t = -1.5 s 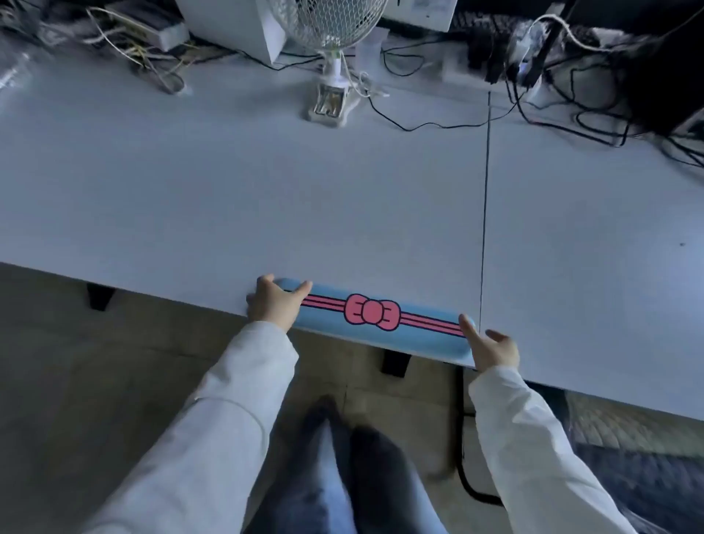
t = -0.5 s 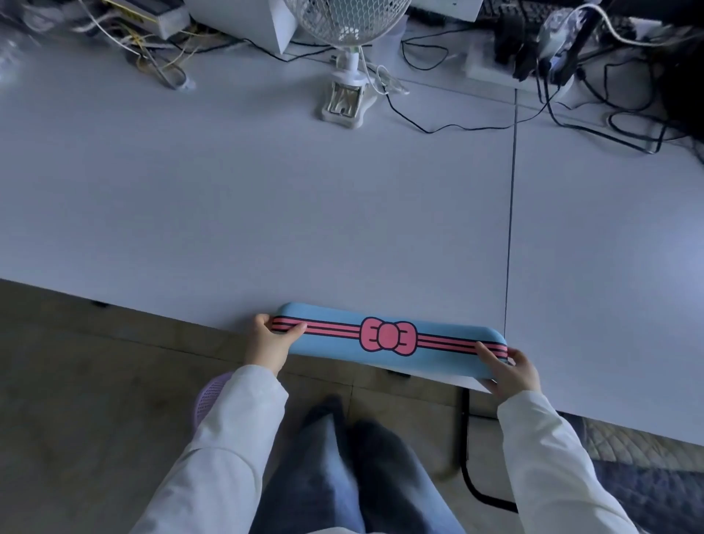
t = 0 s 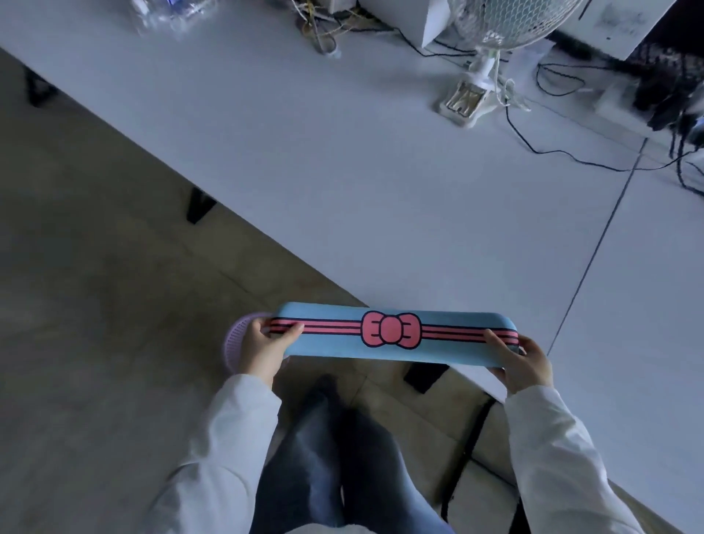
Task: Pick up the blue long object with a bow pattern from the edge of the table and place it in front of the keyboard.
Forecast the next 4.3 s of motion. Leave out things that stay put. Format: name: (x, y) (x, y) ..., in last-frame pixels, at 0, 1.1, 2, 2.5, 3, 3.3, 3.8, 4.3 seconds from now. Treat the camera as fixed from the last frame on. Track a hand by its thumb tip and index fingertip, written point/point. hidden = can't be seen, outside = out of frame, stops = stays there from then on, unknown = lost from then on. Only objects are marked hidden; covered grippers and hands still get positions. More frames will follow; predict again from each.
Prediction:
blue wrist rest with pink bow: (392, 333) outside outside outside outside outside outside outside
left hand: (303, 324)/(285, 322) outside outside outside outside outside outside outside
right hand: (483, 330)/(496, 329) (69, 291)/(89, 281) outside outside outside outside outside outside

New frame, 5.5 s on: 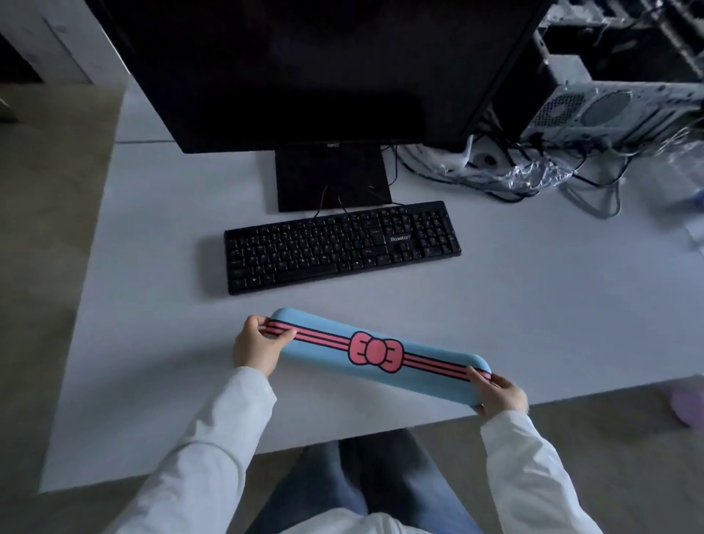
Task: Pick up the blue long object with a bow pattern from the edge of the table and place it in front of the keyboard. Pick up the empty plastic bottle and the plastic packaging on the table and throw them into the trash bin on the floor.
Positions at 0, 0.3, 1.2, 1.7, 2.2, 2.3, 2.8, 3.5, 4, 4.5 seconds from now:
blue wrist rest with pink bow: (375, 355) (376, 359) (374, 360) (377, 359) (369, 329) (369, 328) (369, 325) stops
left hand: (295, 329)/(274, 325) (297, 325)/(276, 321) (292, 323)/(264, 307) (295, 329)/(274, 320) (279, 333)/(262, 329) (280, 332)/(261, 329) (302, 309)/(292, 299) (356, 326)/(355, 299) (289, 330)/(284, 309) (316, 322)/(302, 311)
right hand: (465, 369)/(472, 372) (467, 379)/(474, 382) (461, 381)/(487, 394) (466, 374)/(481, 377) (455, 311)/(460, 312) (454, 308)/(459, 308) (435, 287)/(443, 273) (370, 311)/(368, 292) (426, 303)/(430, 286) (530, 327)/(546, 312)

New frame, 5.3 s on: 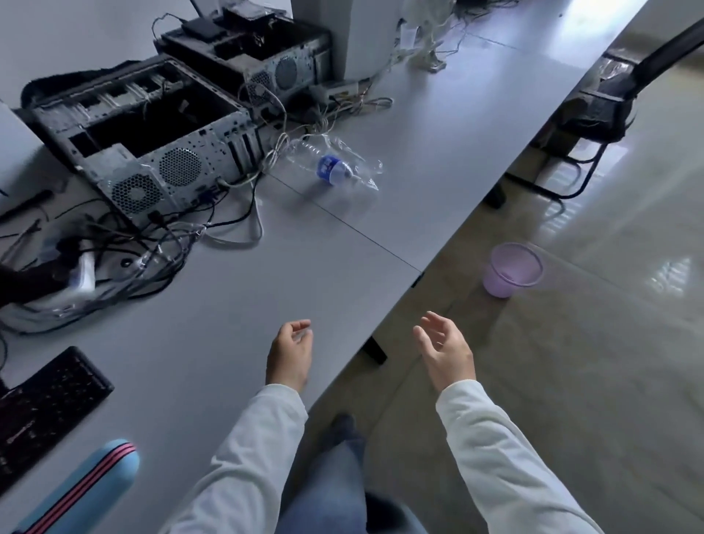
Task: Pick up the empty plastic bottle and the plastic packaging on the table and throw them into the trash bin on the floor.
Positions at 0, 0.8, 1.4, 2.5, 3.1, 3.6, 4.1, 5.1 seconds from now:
empty plastic bottle with blue label: (327, 166) (327, 166) (327, 166) (338, 164) (406, 159) (534, 133) (574, 177) (520, 253)
clear plastic packaging: (354, 163) (354, 163) (354, 163) (365, 149) (441, 147) (567, 140) (607, 186) (525, 263)
left hand: (304, 330)/(307, 324) (352, 187)/(349, 189) (324, 161)/(311, 175) (341, 157)/(326, 169) (410, 152)/(392, 165) (538, 124)/(517, 133) (578, 167)/(560, 178) (518, 246)/(505, 251)
right hand: (414, 327)/(423, 314) (436, 184)/(445, 182) (365, 155)/(377, 151) (372, 155)/(373, 158) (446, 155)/(449, 156) (568, 145)/(571, 149) (608, 189)/(610, 194) (530, 259)/(537, 270)

